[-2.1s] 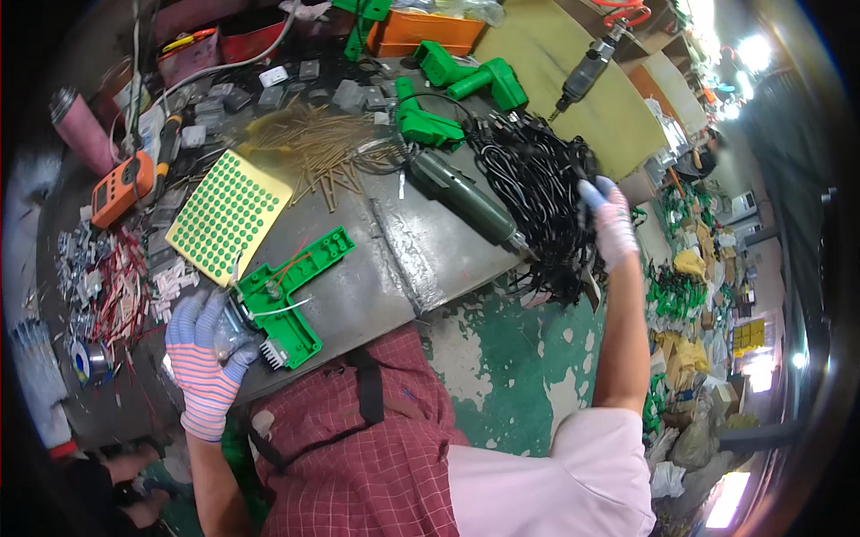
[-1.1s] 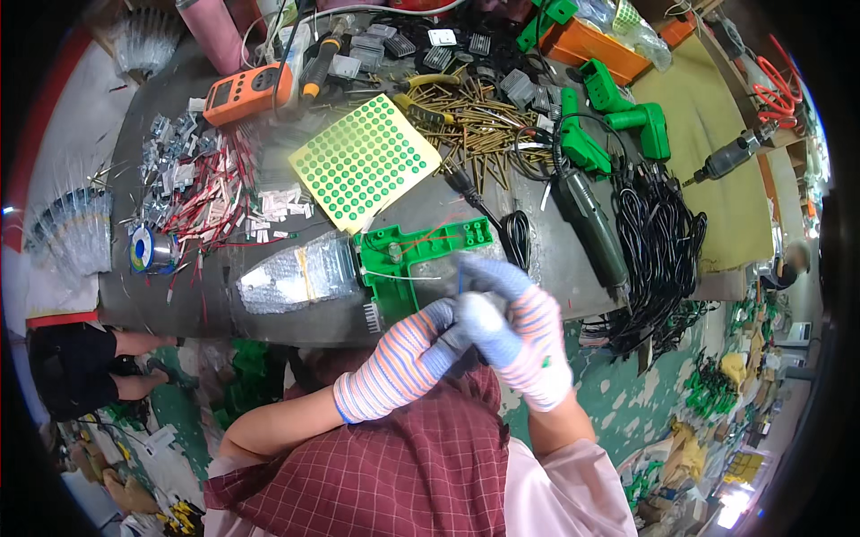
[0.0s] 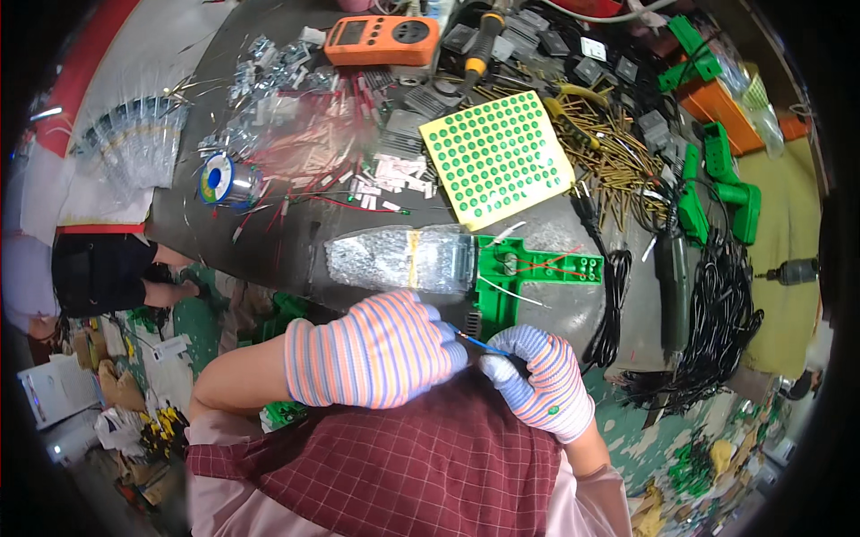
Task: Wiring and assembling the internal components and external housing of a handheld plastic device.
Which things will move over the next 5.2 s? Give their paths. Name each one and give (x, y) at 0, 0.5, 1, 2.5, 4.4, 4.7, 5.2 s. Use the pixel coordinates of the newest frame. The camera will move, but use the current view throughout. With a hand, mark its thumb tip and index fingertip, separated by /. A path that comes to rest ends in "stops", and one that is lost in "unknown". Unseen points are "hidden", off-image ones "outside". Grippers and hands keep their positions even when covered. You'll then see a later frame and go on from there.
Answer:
black power cord with plug: (614, 306) (608, 287) (613, 292) (622, 290) stops
left hand: (435, 369)/(435, 356) (393, 264)/(396, 245) (314, 153)/(314, 142) (482, 310)/(493, 300) (501, 312)/(494, 306) (500, 320)/(499, 332) (465, 352)/(473, 329)
right hand: (482, 366)/(494, 353) (516, 346)/(523, 337) (536, 333)/(545, 327) (534, 326)/(543, 317) (525, 330)/(526, 317) (510, 350)/(512, 341) (537, 330)/(535, 309)

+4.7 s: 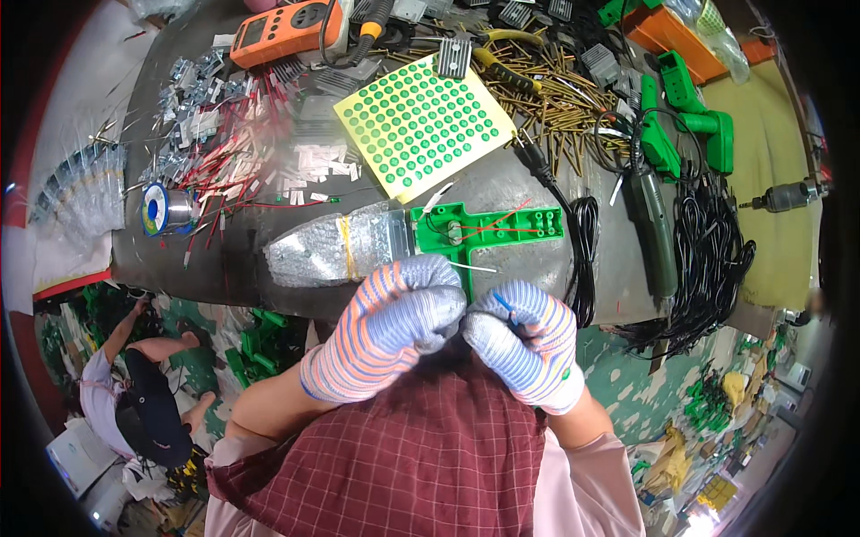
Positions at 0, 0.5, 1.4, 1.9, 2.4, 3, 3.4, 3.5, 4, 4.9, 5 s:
black power cord with plug: (583, 252) (585, 248) (601, 229) (599, 253) (599, 263) (602, 224) (599, 253) (597, 254) (563, 241) (566, 217) (574, 225)
left hand: (442, 301)/(446, 314) (405, 344)/(418, 315) (556, 290)/(557, 294) (551, 328)/(550, 325) (522, 332)/(526, 328) (518, 278)/(526, 293) (520, 267)/(529, 256) (515, 267)/(526, 259) (487, 306)/(497, 293) (240, 237)/(232, 231) (291, 240)/(282, 227)
right hand: (464, 331)/(466, 320) (495, 304)/(489, 280) (576, 318)/(586, 283) (564, 345)/(560, 353) (750, 362)/(751, 339) (553, 287)/(576, 232) (487, 320)/(527, 277) (497, 311)/(522, 276) (507, 312)/(514, 286) (568, 246)/(564, 233) (579, 257)/(577, 244)

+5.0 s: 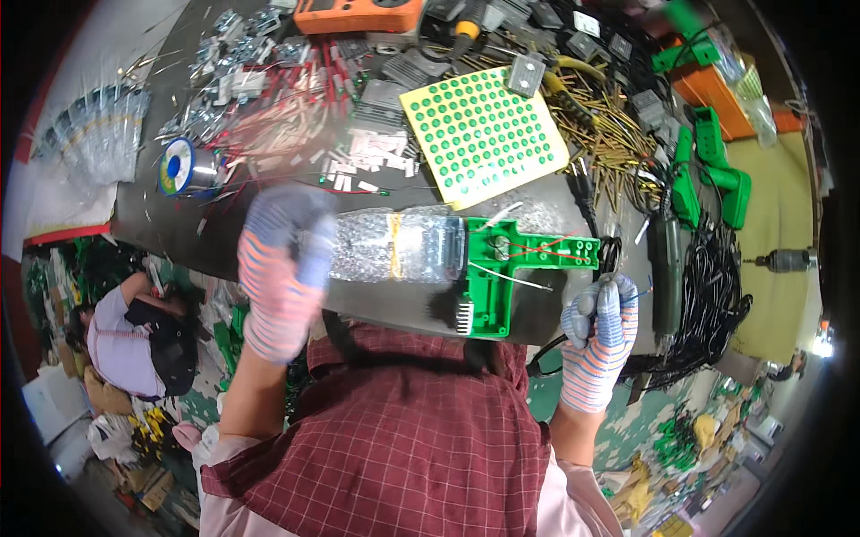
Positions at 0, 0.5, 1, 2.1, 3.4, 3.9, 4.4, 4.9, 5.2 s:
black power cord with plug: (609, 258) (609, 288) (613, 251) (617, 285) (617, 284) (616, 281) (618, 280) (617, 276) (617, 272)
left hand: (333, 228)/(326, 214) (492, 289)/(504, 275) (495, 281)/(500, 266) (493, 280)/(495, 267) (505, 282)/(509, 271) (507, 272)/(505, 262) (517, 277)/(516, 265) (510, 283)/(520, 267) (505, 283)/(507, 269)
right hand: (609, 288)/(608, 276) (520, 299)/(527, 274) (623, 269)/(599, 258) (511, 317)/(523, 301) (529, 292)/(537, 274) (538, 287)/(536, 274) (537, 285)/(536, 268) (529, 291)/(539, 281) (534, 296)/(537, 266)

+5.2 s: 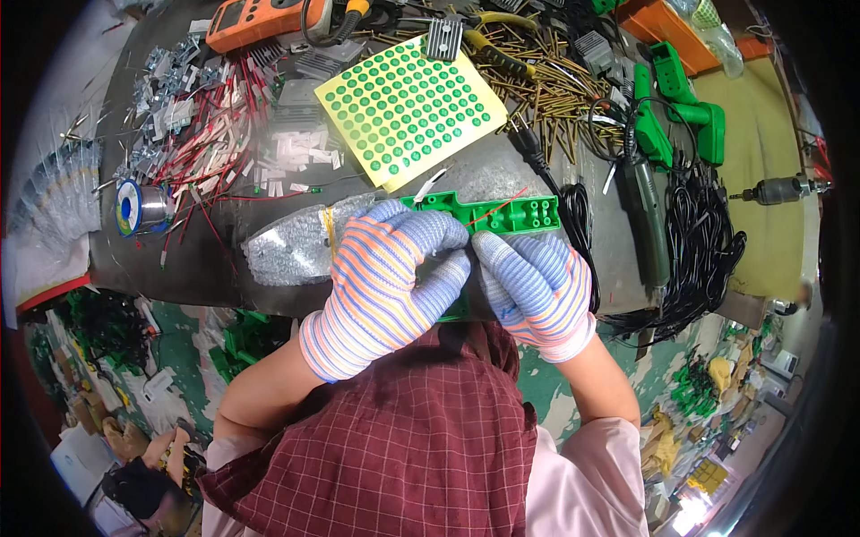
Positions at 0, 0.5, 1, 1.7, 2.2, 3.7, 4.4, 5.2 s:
black power cord with plug: (578, 228) (573, 215) (573, 216) (577, 240) (584, 217) (588, 249) (581, 253) (579, 206)
left hand: (454, 258)/(452, 243) (458, 259)/(465, 242) (461, 257)/(463, 244) (455, 251)/(462, 242) (465, 231)/(472, 191) (484, 197)/(488, 189) (490, 206)/(496, 200) (494, 228)/(497, 212)
right hand: (490, 268)/(482, 234) (490, 274)/(492, 239) (498, 256)/(497, 233) (482, 273)/(481, 252) (556, 259)/(546, 244) (480, 226)/(489, 206) (629, 235)/(617, 222) (523, 237)/(526, 230)

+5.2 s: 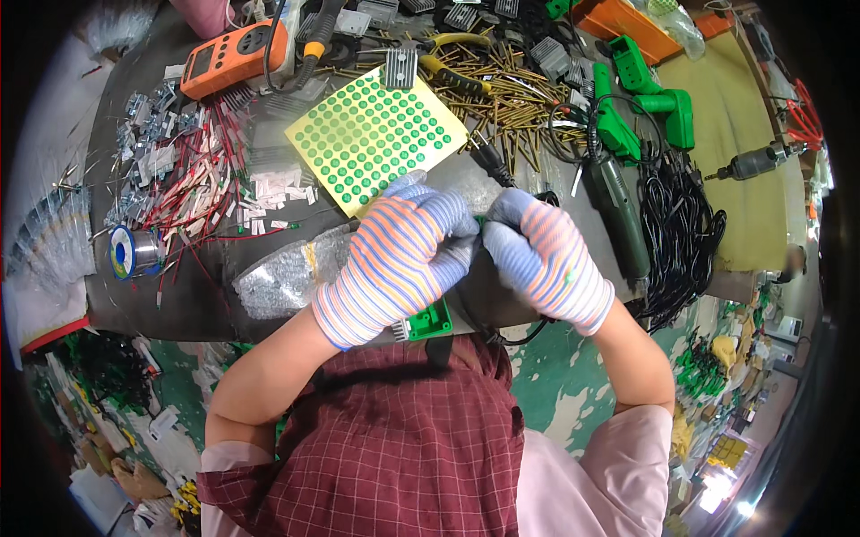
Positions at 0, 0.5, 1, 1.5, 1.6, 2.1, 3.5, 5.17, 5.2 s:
black power cord with plug: (543, 215) (546, 270) (548, 255) (551, 289) (546, 271) (524, 300) (525, 272) (549, 294) (549, 294)
left hand: (464, 245)/(464, 230) (467, 240)/(463, 227) (473, 242)/(465, 229) (471, 238)/(466, 224) (472, 238)/(467, 226) (491, 256)/(485, 229) (483, 239)/(475, 224) (474, 248)/(464, 232) (474, 250)/(463, 233)
right hand: (492, 251)/(494, 244) (505, 237)/(498, 210) (516, 232)/(523, 214) (516, 222)/(521, 249) (514, 234)/(520, 230) (542, 187)/(543, 205) (480, 137)/(479, 113) (502, 241)/(501, 219) (502, 242)/(499, 220)

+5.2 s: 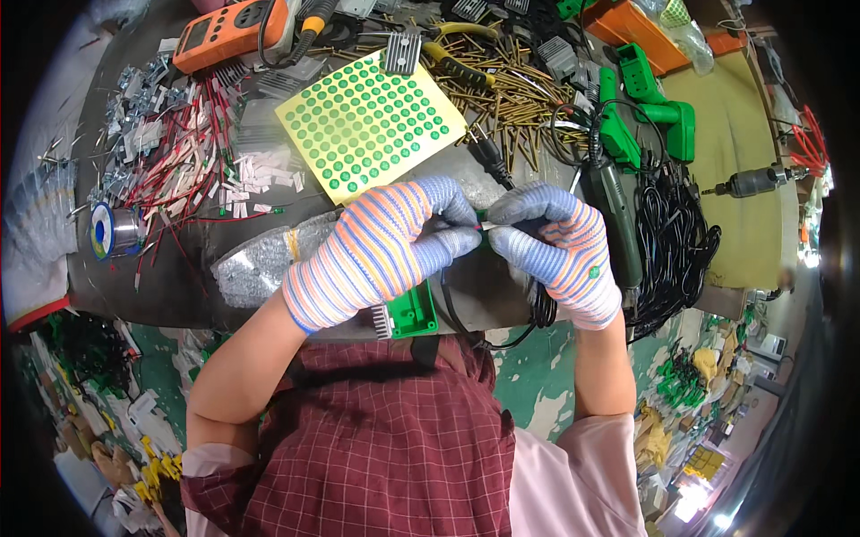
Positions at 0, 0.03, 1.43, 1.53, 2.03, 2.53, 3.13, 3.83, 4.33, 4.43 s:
black power cord with plug: (542, 298) (542, 299) (570, 217) (570, 218) (577, 213) (538, 276) stops
strand of solder wire: hidden hidden hidden hidden hidden hidden (126, 269) (264, 224) (340, 255) (329, 264)
small white insulating sleeve: (488, 227) (487, 229) (461, 243) (454, 243) hidden hidden hidden hidden hidden hidden
left hand: (465, 245)/(455, 227) (465, 247)/(454, 228) (450, 220)/(449, 214) (451, 217)/(448, 213) (430, 231)/(428, 211) (380, 251)/(368, 228) (206, 263)/(193, 240) (238, 246)/(215, 226) (326, 282)/(322, 253) (317, 288)/(313, 259)
right hand: (495, 239)/(495, 216) (495, 240)/(493, 218) (515, 276)/(522, 260) (510, 278)/(516, 261) (521, 279)/(529, 260) (465, 254)/(461, 220) (433, 266)/(444, 215) (392, 213)/(384, 183) (439, 180)/(444, 164) (431, 79)/(424, 45)

